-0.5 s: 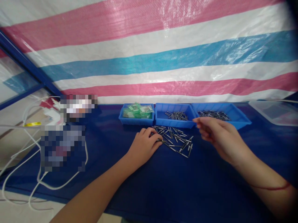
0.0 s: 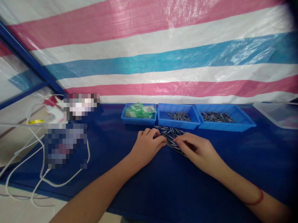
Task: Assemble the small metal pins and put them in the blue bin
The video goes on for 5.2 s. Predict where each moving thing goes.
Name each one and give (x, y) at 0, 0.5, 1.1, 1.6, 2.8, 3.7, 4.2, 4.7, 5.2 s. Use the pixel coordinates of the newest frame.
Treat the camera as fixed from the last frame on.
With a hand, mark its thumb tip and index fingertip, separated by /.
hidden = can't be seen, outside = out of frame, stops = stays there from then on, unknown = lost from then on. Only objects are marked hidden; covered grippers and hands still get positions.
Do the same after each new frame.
small metal pin: (169, 142) (172, 141) (175, 144) (174, 143) hidden hidden hidden hidden hidden
small metal pin: hidden hidden hidden hidden (167, 145) (174, 142) (174, 141) (176, 144) (176, 139)
left hand: (165, 144)/(165, 143) (171, 143)/(172, 141) (176, 147)/(176, 147) (176, 149)/(176, 147) (166, 147)/(167, 144) (175, 146)/(173, 144) (174, 144)/(173, 139) (176, 145)/(176, 146) (173, 142)/(173, 141)
right hand: (178, 143)/(173, 144) (176, 146)/(172, 147) (177, 144)/(175, 144) (178, 146)/(174, 145) (201, 121)/(195, 125) (175, 145)/(173, 144) (172, 147)/(171, 151) (173, 150)/(174, 156) (178, 143)/(176, 142)

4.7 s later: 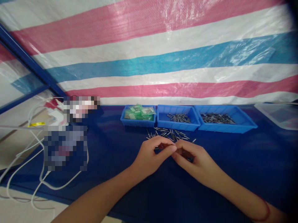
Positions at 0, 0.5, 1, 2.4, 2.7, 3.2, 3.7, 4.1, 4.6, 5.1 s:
small metal pin: (175, 146) (175, 142) (184, 140) hidden hidden hidden hidden hidden hidden hidden
small metal pin: hidden hidden hidden hidden (169, 145) (173, 147) (173, 144) (178, 146) (205, 117) hidden
left hand: (175, 148)/(175, 148) (171, 144)/(172, 143) (174, 147)/(175, 146) (164, 144)/(164, 145) (166, 144)/(166, 147) (175, 151)/(172, 146) (171, 146)/(172, 146) (172, 148)/(174, 149) (165, 142)/(166, 138) (165, 150)/(163, 149)
right hand: (172, 153)/(173, 158) (177, 146)/(175, 145) (185, 139)/(188, 151) (179, 145)/(174, 142) (176, 148)/(171, 147) (176, 151)/(171, 151) (176, 149)/(175, 151) (180, 149)/(181, 151) (208, 119)/(201, 123) (188, 132)/(183, 135)

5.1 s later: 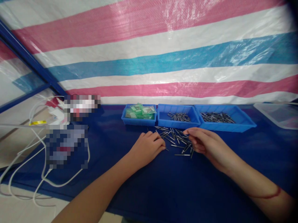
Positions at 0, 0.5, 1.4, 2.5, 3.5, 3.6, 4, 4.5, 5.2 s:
small metal pin: (166, 149) (173, 143) (172, 142) hidden hidden hidden hidden hidden hidden
small metal pin: hidden hidden hidden (181, 157) (173, 142) (173, 141) (176, 138) (212, 113) hidden
left hand: (165, 148)/(163, 147) (173, 145)/(172, 147) (173, 145)/(170, 143) (178, 155)/(179, 154) (172, 142)/(172, 141) (172, 142)/(173, 142) (169, 139)/(170, 139) (174, 146)/(178, 142) (173, 147)/(173, 148)
right hand: (188, 130)/(183, 133) (175, 147)/(173, 145) (180, 144)/(175, 142) (191, 129)/(188, 130) (175, 147)/(171, 148) (175, 146)/(172, 148) (180, 140)/(178, 139) (218, 117)/(214, 114) (203, 122)/(199, 121)

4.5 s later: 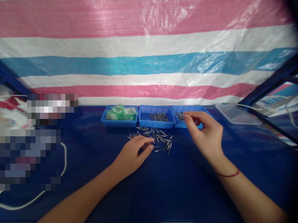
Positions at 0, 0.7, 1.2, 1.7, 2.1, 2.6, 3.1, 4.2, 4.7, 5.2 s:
small metal pin: hidden (153, 147) (153, 142) (153, 144) (150, 143) (188, 117) hidden hidden hidden hidden
left hand: (152, 147)/(155, 142) (152, 148)/(152, 148) (152, 145)/(152, 143) (155, 148)/(155, 147) (152, 146)/(151, 145) (147, 149)/(147, 143) (144, 147)/(144, 148) (150, 144)/(151, 145) (152, 145)/(155, 144) (157, 149)/(155, 148)
right hand: (187, 118)/(184, 115) (176, 123)/(174, 122) (156, 143)/(156, 145) (156, 145)/(155, 147) (157, 146)/(153, 148) (190, 115)/(190, 119) (175, 125)/(175, 126) (154, 146)/(152, 144) (157, 144)/(155, 143) (158, 146)/(154, 145)

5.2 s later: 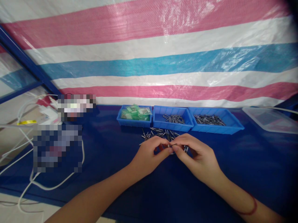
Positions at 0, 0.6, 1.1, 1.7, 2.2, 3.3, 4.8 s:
small metal pin: (170, 146) (192, 119) (204, 114) hidden hidden hidden hidden
small metal pin: (175, 153) (175, 153) (175, 153) (175, 154) (170, 142) (186, 123) hidden
left hand: (174, 150)/(172, 149) (167, 148)/(167, 141) (163, 148)/(163, 148) (171, 155)/(171, 154) (169, 148)/(170, 146) (162, 146)/(161, 136) (166, 147)/(166, 147)
right hand: (175, 147)/(171, 146) (197, 125)/(196, 126) (209, 117)/(211, 119) (193, 125)/(191, 127) (173, 144)/(171, 144) (194, 128)/(192, 128) (170, 147)/(167, 146)

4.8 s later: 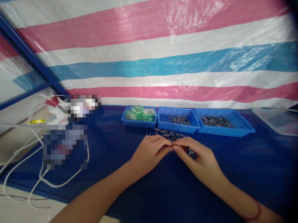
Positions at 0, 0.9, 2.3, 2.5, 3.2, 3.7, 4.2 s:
small metal pin: (172, 145) (173, 144) (180, 147) (208, 119) hidden hidden hidden
small metal pin: hidden hidden hidden hidden (162, 145) (173, 144) (174, 146)
left hand: (172, 149)/(172, 149) (174, 147)/(170, 143) (175, 150)/(176, 149) (169, 149)/(169, 138) (161, 145)/(160, 145) (173, 149)/(173, 148) (175, 151)/(175, 150)
right hand: (176, 149)/(173, 147) (175, 147)/(171, 151) (185, 150)/(185, 151) (215, 125)/(212, 121) (188, 136)/(186, 131) (177, 148)/(175, 145) (177, 147)/(175, 147)

